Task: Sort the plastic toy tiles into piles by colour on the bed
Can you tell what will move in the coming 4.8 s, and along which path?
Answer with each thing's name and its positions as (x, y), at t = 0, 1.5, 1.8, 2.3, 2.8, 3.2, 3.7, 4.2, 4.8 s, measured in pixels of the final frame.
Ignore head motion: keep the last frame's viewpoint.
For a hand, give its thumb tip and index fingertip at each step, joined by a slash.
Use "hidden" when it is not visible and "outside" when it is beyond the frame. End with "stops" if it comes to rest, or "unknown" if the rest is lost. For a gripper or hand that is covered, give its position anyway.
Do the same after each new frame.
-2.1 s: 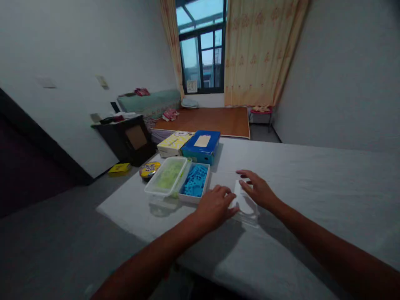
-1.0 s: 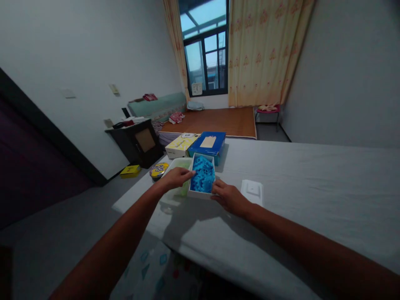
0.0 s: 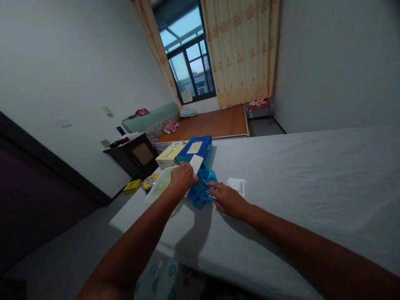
white moulded plastic insert: (236, 188) (236, 188) (236, 188) (233, 198) (231, 140) (226, 143) stops
small white box: (194, 167) (229, 147) (225, 147) stops
dark blue lid with label: (194, 148) (194, 148) (194, 148) (194, 148) (194, 148) (194, 148) (194, 148) (193, 149) (208, 125)
left hand: (196, 176)/(188, 169) (204, 174)/(207, 167) (206, 177)/(210, 170) (205, 176)/(209, 170) (207, 179)/(211, 173) (209, 181)/(215, 176) (210, 181)/(215, 176) (202, 175)/(207, 171) (175, 156)/(177, 156)
right hand: (214, 199)/(208, 196) (236, 150)/(238, 150) (231, 147)/(233, 142) (236, 209)/(223, 197) (231, 146)/(225, 138) (226, 146)/(222, 140) (221, 148)/(218, 143) (202, 162)/(199, 154) (214, 135)/(216, 139)

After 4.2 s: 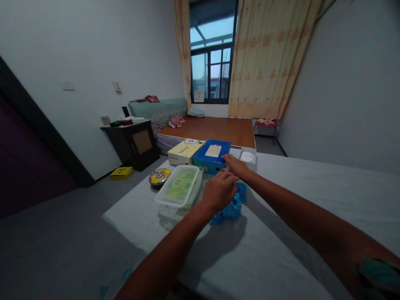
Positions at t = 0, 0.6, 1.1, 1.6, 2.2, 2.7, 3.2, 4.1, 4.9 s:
dark blue lid with label: (213, 151) (239, 130) (272, 137) (276, 153) (288, 194) (286, 191) stops
turquoise shoebox: (210, 165) (213, 160) (211, 157) (216, 159) (217, 163) (222, 156) (222, 148) (216, 142) (221, 144)
bunch of red tiles: hidden (214, 156) (214, 156) (214, 156) (218, 160) (221, 158) (222, 150) (219, 174) (223, 179)
left hand: (234, 184)/(239, 181) (197, 155)/(196, 155) (228, 162)/(221, 162) (230, 162)/(223, 164) (205, 156)/(202, 155) (209, 148)/(206, 150) (206, 148)/(204, 149) (198, 153)/(193, 158) (198, 152)/(193, 157)
right hand: (224, 168)/(220, 159) (246, 142)/(242, 147) (283, 154)/(274, 164) (303, 172)/(297, 164) (316, 227)/(307, 209) (240, 160)/(243, 168) (239, 153)/(240, 147) (239, 159)/(244, 141) (243, 158)/(245, 142)

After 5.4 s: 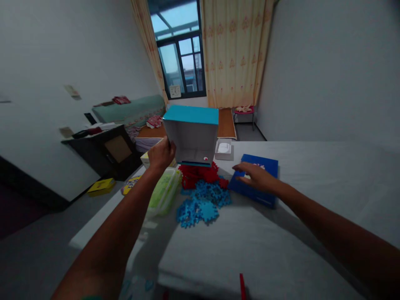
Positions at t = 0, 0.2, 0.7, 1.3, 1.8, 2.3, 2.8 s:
dark blue lid with label: (255, 178) (255, 178) (254, 175) (303, 136) (265, 150) (268, 157) (266, 157)
turquoise shoebox: (193, 136) (192, 132) (208, 132) (258, 152) (266, 169) stops
red square frame tile: (242, 286) (242, 286) (242, 286) (242, 286) (242, 286) (230, 254) hidden
left hand: (173, 143)/(170, 144) (173, 139)/(170, 140) (187, 137)/(185, 141) (233, 146)/(232, 150) (224, 157)/(222, 160) (196, 162)/(195, 167) (161, 179)/(161, 182)
right hand: (236, 178)/(231, 170) (248, 223)/(237, 215) (258, 200)/(250, 188) (328, 147)/(326, 135) (275, 167)/(267, 162) (238, 279)/(220, 264) (265, 177)/(259, 164)

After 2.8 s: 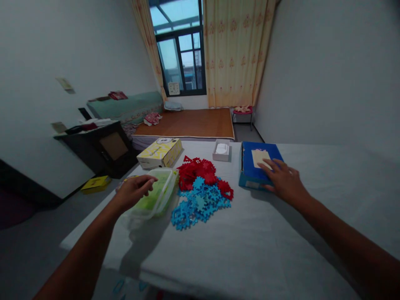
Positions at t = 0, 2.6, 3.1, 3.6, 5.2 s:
dark blue lid with label: (262, 161) (258, 151) stops
clear plastic lid: (153, 191) (244, 148) (268, 136) (267, 136) (199, 167)
clear plastic tub: (155, 200) (152, 184) (178, 174) (185, 164) (199, 177)
bunch of lime green tiles: (152, 194) (156, 183) (186, 176) (193, 181) (185, 196)
left hand: (156, 181)/(157, 183) (151, 174)/(150, 167) (188, 163)/(186, 159) (188, 153)/(186, 150) (179, 169)/(181, 165)
right hand: (261, 180)/(256, 166) (251, 152)/(254, 149) (278, 140)/(278, 139) (280, 140)/(280, 138) (216, 166)/(218, 161)

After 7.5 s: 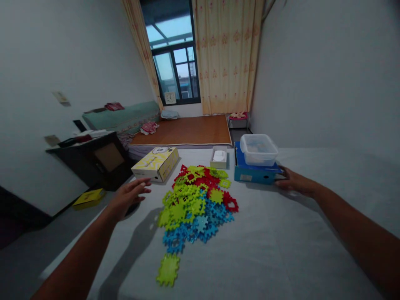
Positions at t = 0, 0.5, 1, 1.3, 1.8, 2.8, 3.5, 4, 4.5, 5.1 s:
yellow and white shoebox lid: (156, 161) (156, 161) (155, 163) (158, 164) (160, 161) (160, 166) (161, 144) (196, 138) (229, 133) (253, 148)
white cardboard shoebox: (156, 172) (156, 172) (159, 173) (163, 175) (163, 173) (169, 180) (171, 177) (172, 174) (171, 168) (169, 159)
bunch of grey tiles: hidden hidden hidden hidden hidden hidden (160, 168) (165, 167) (173, 173) (186, 184)
left hand: (149, 183)/(151, 180) (139, 173)/(137, 170) (145, 168)/(141, 171) (151, 170)/(147, 174) (148, 162)/(149, 169) (132, 171)/(143, 172) (149, 173)/(157, 183) (152, 172)/(155, 178) unknown
right hand: (276, 179)/(274, 165) (252, 170)/(253, 164) (249, 187)/(251, 188) (203, 177)/(204, 180) (174, 165)/(175, 167) (173, 175)/(171, 163) (179, 160)/(183, 152) unknown

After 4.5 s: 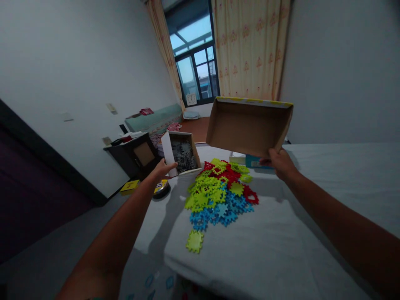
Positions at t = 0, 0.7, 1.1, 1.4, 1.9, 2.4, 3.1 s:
yellow and white shoebox lid: (249, 127) (275, 141) (275, 142) (278, 142) (279, 143) (258, 131) (211, 162)
white cardboard shoebox: (194, 161) (194, 152) (189, 147) (189, 147) (190, 151) (211, 167) (214, 185)
bunch of grey tiles: (197, 161) (208, 168) (211, 180) stops
right hand: (267, 151)/(265, 147) (295, 165)/(295, 162) (296, 166)/(296, 163) (295, 167)/(296, 163) (294, 165)/(295, 163) (286, 151)/(293, 145) (239, 174)/(230, 166)

